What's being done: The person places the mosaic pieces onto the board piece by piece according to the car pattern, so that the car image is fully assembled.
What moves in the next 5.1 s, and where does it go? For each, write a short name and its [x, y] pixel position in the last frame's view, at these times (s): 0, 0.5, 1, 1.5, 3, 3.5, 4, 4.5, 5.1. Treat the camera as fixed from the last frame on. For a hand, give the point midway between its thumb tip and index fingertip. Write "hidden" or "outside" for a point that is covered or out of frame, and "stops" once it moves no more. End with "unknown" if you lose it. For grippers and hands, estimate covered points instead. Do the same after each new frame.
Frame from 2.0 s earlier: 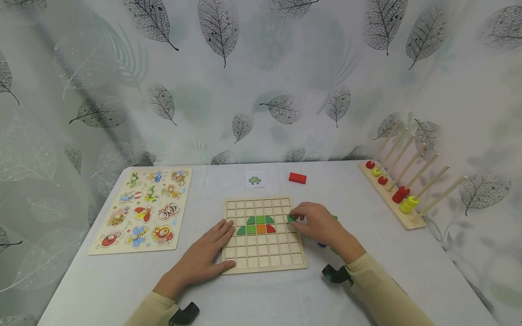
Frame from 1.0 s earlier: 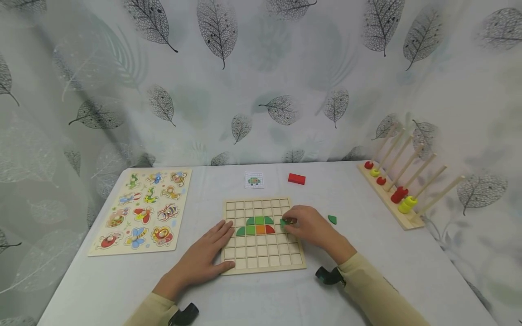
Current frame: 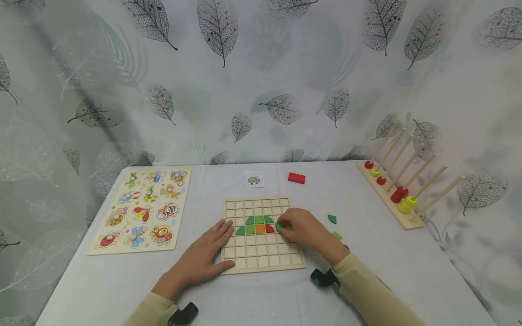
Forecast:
right hand: [280, 230] [280, 231] [280, 231] [281, 231] [306, 216] [317, 214] [329, 214] [333, 216] [334, 220]

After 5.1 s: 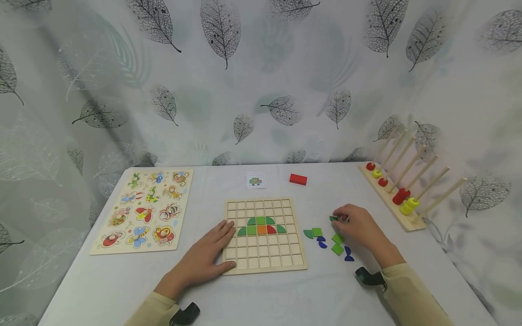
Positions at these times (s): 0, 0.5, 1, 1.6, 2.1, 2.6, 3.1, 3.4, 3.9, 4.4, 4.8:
dark green quarter-circle mosaic piece: [334, 219] [333, 219] [333, 219] [329, 217] [325, 217] [319, 215] [312, 215] [306, 217] [292, 221] [278, 224] [268, 227]
right hand: [335, 221] [335, 221] [334, 222] [331, 220] [326, 219] [321, 219] [313, 219] [308, 221] [294, 225] [281, 228] [269, 232]

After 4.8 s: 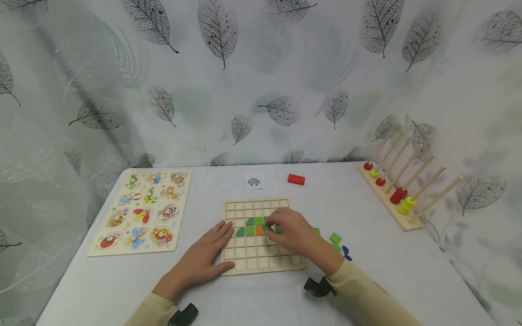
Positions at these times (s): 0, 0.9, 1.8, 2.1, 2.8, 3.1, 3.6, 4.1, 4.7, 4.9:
dark green quarter-circle mosaic piece: [267, 227] [247, 231] [241, 237] stops
right hand: [268, 232] [246, 234] [240, 241] [240, 241] [242, 241] [243, 241] [244, 238] [248, 229] [263, 224] [269, 221]

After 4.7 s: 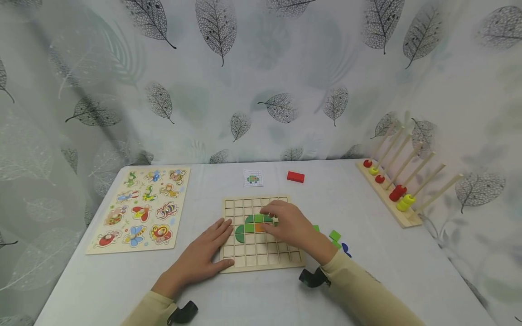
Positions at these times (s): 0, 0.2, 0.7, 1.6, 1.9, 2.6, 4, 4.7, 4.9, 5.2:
right hand: [263, 221] [269, 219] [284, 214] [311, 215] [315, 217] [318, 226] stops

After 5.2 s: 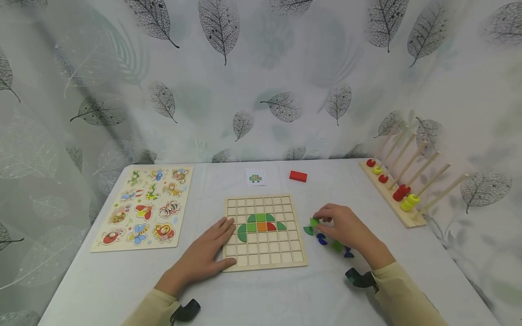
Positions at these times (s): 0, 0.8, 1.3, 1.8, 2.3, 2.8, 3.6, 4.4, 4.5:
light green square mosaic piece: [315, 223] [305, 221] [298, 222] [291, 222] [284, 222] [275, 225] [265, 229] [255, 232] [254, 232]
right hand: [317, 225] [306, 225] [300, 225] [294, 226] [286, 226] [277, 229] [267, 232] [256, 235] [255, 236]

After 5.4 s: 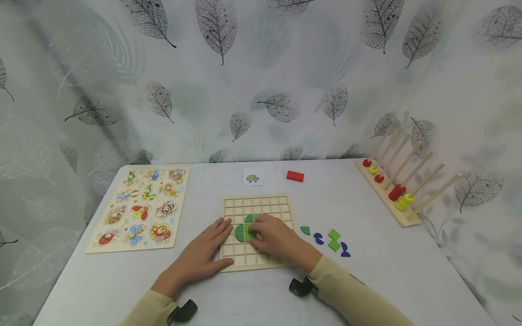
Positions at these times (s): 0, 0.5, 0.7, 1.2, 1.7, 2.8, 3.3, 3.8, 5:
right hand: [251, 238] [251, 239] [251, 239] [253, 235] [265, 226] [300, 217] [317, 218] [329, 221] [337, 236]

